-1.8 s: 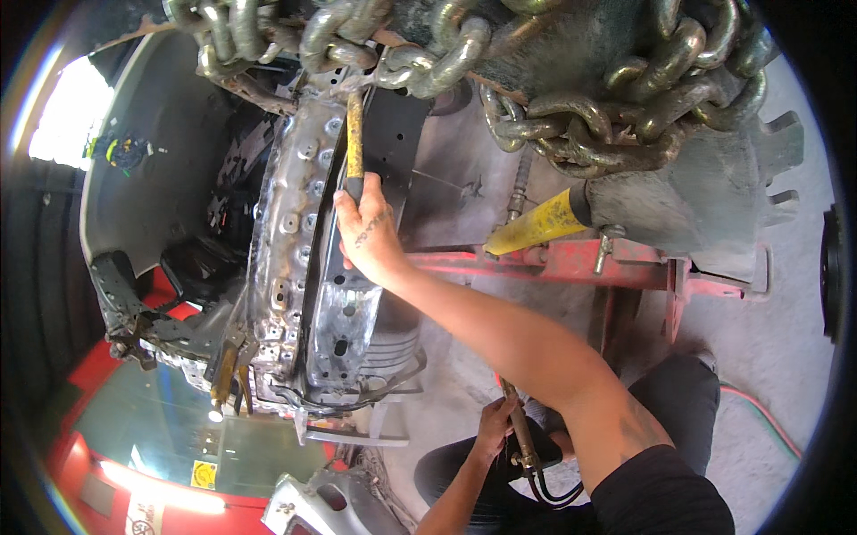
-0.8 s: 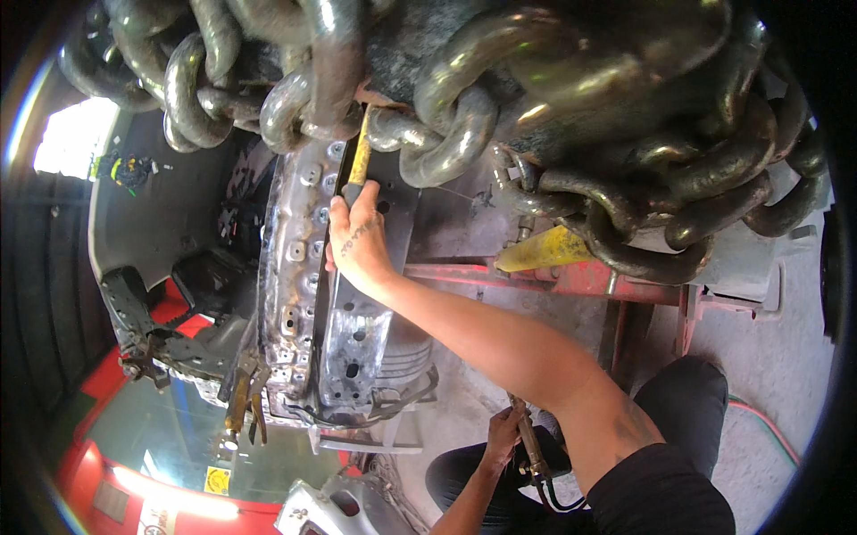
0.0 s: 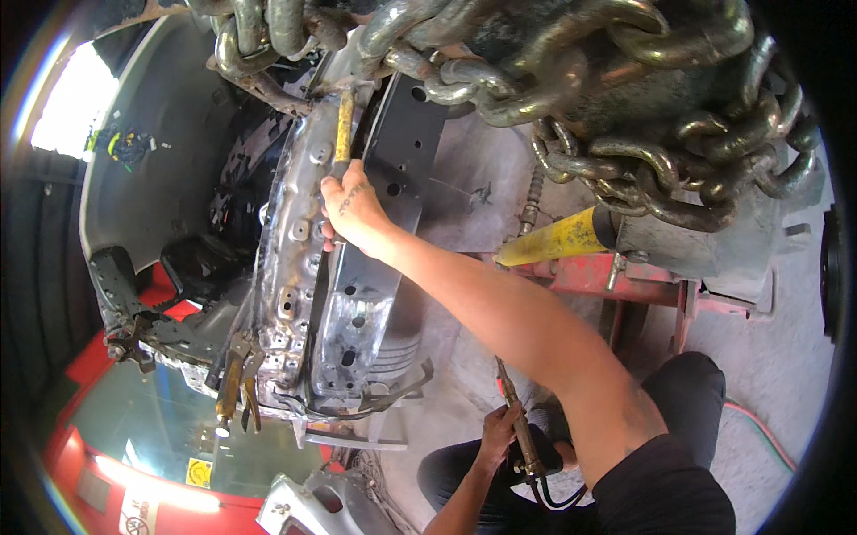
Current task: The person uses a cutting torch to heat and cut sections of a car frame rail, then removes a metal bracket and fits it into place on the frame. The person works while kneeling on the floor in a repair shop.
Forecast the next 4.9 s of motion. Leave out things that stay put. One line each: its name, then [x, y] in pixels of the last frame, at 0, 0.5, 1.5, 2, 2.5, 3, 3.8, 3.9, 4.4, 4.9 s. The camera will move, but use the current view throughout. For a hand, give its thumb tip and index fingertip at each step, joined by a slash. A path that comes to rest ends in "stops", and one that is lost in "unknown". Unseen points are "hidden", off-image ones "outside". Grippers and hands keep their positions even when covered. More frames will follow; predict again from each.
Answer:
yellow-handled hammer: [343, 140] [352, 142] [352, 151] [350, 147] [352, 144] [454, 246] [562, 318] stops
brass gas torch with hoses: [520, 425] [519, 424] [521, 420] [523, 422] [520, 423] [521, 426] [536, 422] [540, 423] [541, 424] [500, 404]
left hand: [517, 403]/[525, 413] [518, 404]/[525, 414] [522, 406]/[528, 415] [523, 406]/[529, 414] [519, 408]/[527, 418] [516, 404]/[523, 412] [531, 399]/[537, 410] [536, 398]/[542, 409] [540, 404]/[546, 407] [469, 391]/[491, 379]
right hand: [329, 178]/[341, 177] [335, 182]/[347, 181] [334, 191]/[344, 190] [331, 186]/[341, 188] [336, 184]/[347, 185] [468, 309]/[475, 289] [582, 370]/[584, 349] [574, 377]/[577, 360] [538, 466]/[547, 439] [515, 496]/[536, 431]

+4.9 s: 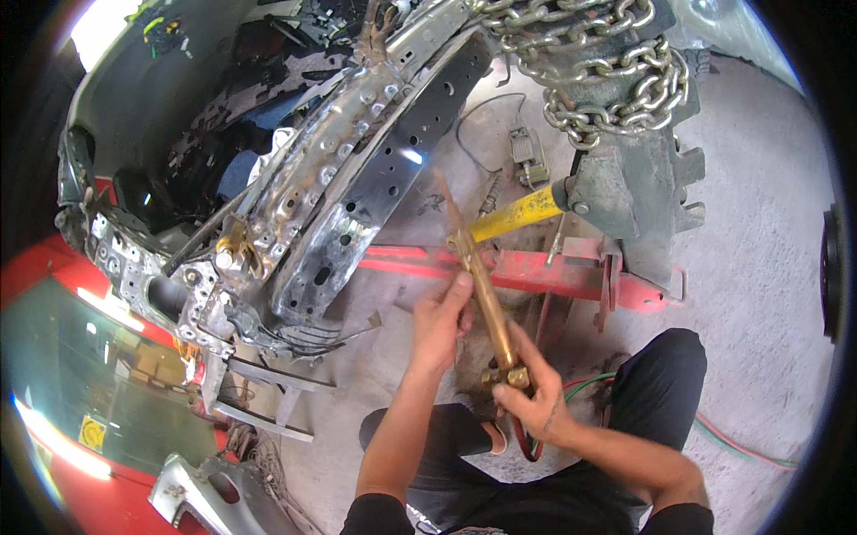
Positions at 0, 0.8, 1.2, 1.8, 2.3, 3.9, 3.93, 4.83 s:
brass gas torch with hoses: [486, 297] [495, 164] [512, 159] [516, 160] [522, 179] [499, 254] [499, 256] [487, 258]
thin welding rod: hidden [375, 199] [421, 205] [443, 305] [437, 387] [465, 397] [466, 398] [460, 371]
left hand: [463, 281]/[474, 282] [384, 247]/[384, 242] [417, 271]/[420, 272] [431, 322]/[435, 322] [438, 354]/[441, 358] [465, 358]/[474, 349] [466, 359]/[475, 350] [448, 341]/[437, 323]
right hand: [499, 388]/[510, 331] [502, 249]/[515, 196] [521, 247]/[535, 186] [523, 247]/[538, 189] [528, 255]/[541, 200] [511, 310]/[519, 266] [510, 312]/[518, 269] [506, 315]/[510, 273]

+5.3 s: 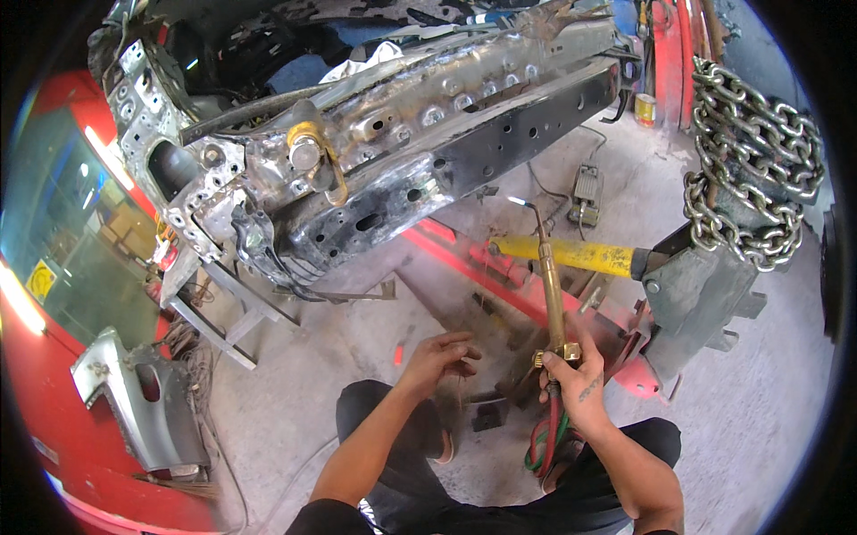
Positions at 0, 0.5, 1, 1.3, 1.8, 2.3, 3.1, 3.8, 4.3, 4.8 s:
brass gas torch with hoses: [552, 294] [547, 290] [504, 307] [525, 298] [575, 295] [571, 298] [492, 325] [370, 408] [290, 457] [360, 444]
left hand: [463, 348]/[469, 336] [465, 352]/[472, 339] [469, 354]/[474, 342] [469, 354]/[476, 347] [474, 362]/[480, 352] [478, 356]/[483, 345] [489, 363]/[494, 368] [505, 371]/[514, 381] [494, 379]/[495, 372] [497, 368]/[500, 369]
right hand: [548, 358]/[564, 317] [550, 358]/[563, 318] [547, 357]/[560, 319] [540, 361]/[556, 320] [541, 362]/[555, 318] [545, 361]/[559, 318] [528, 358]/[539, 320] [523, 367]/[522, 334] [503, 361]/[502, 338] [515, 357]/[505, 340]

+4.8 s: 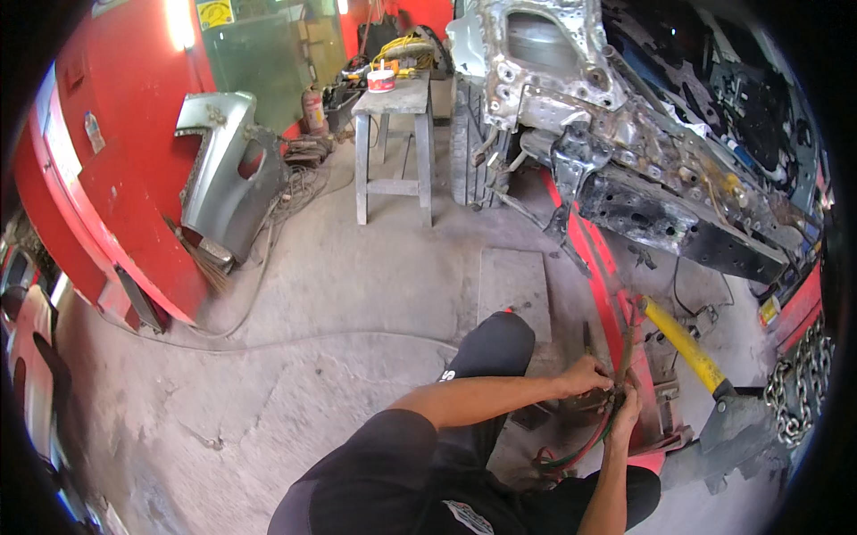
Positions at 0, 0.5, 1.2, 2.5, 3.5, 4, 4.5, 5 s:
brass gas torch with hoses: [625, 350] [627, 365] [593, 366] [551, 372] [558, 374] stops
left hand: [610, 382]/[606, 385] [563, 378]/[567, 379] [526, 353]/[537, 345] [471, 309]/[472, 303] [505, 321]/[506, 313] [505, 326]/[508, 316] [509, 357]/[513, 348] [507, 351]/[511, 349]
right hand: [632, 383]/[629, 368] [640, 379]/[630, 372] [598, 384]/[586, 390] [570, 390]/[573, 392] [637, 409]/[640, 398] [637, 416]/[641, 405] [614, 409]/[619, 393] [601, 430]/[603, 424]

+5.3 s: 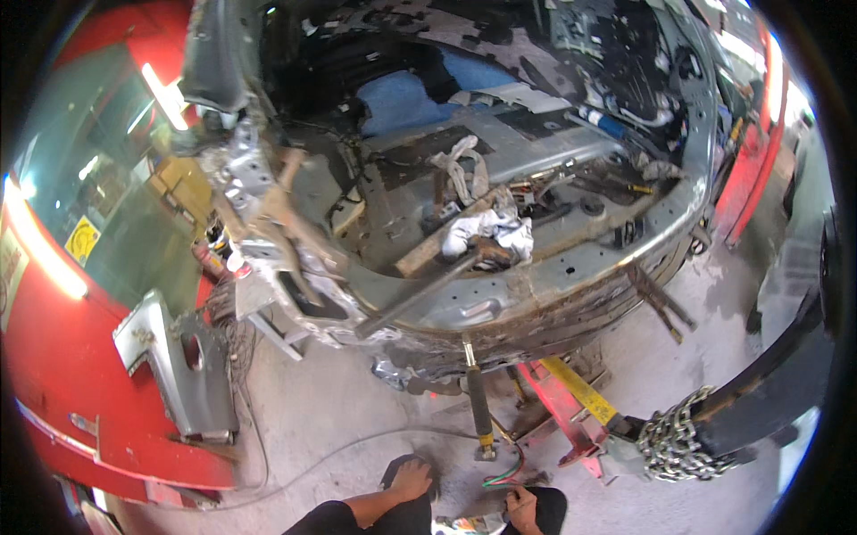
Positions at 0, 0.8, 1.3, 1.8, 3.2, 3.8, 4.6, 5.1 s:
left hand: [430, 479]/[428, 468] [357, 496]/[358, 496] [300, 495]/[304, 496] [297, 492]/[302, 493] [290, 498]/[294, 499] [230, 459]/[236, 462] [172, 348]/[176, 351] [179, 296]/[181, 298]
right hand: [513, 495]/[512, 489] [378, 285]/[393, 253] [385, 249]/[410, 228] [411, 259]/[447, 235] [317, 327]/[321, 311] [265, 365]/[269, 364] [197, 296]/[201, 298] [205, 243]/[208, 246]

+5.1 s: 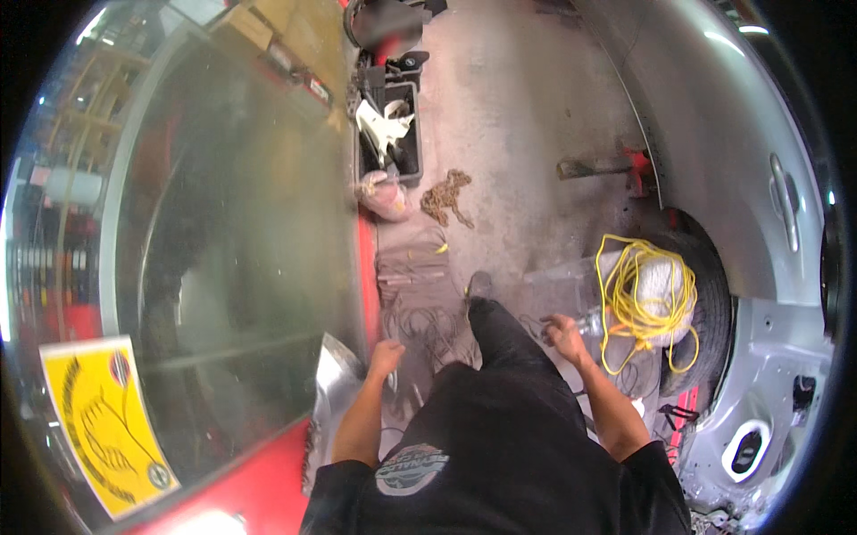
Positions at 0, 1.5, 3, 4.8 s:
long black plastic bracket: [366, 91] [366, 91] [351, 65] [431, 34]
dark gray trim panel: outside outside [356, 8] outside
left hand: [402, 345]/[400, 342] [386, 104]/[383, 112] [353, 67]/[341, 72] outside/[506, 19]
right hand: [552, 328]/[545, 320] [412, 32]/[403, 27] [380, 7]/[373, 9] [393, 30]/[401, 48]

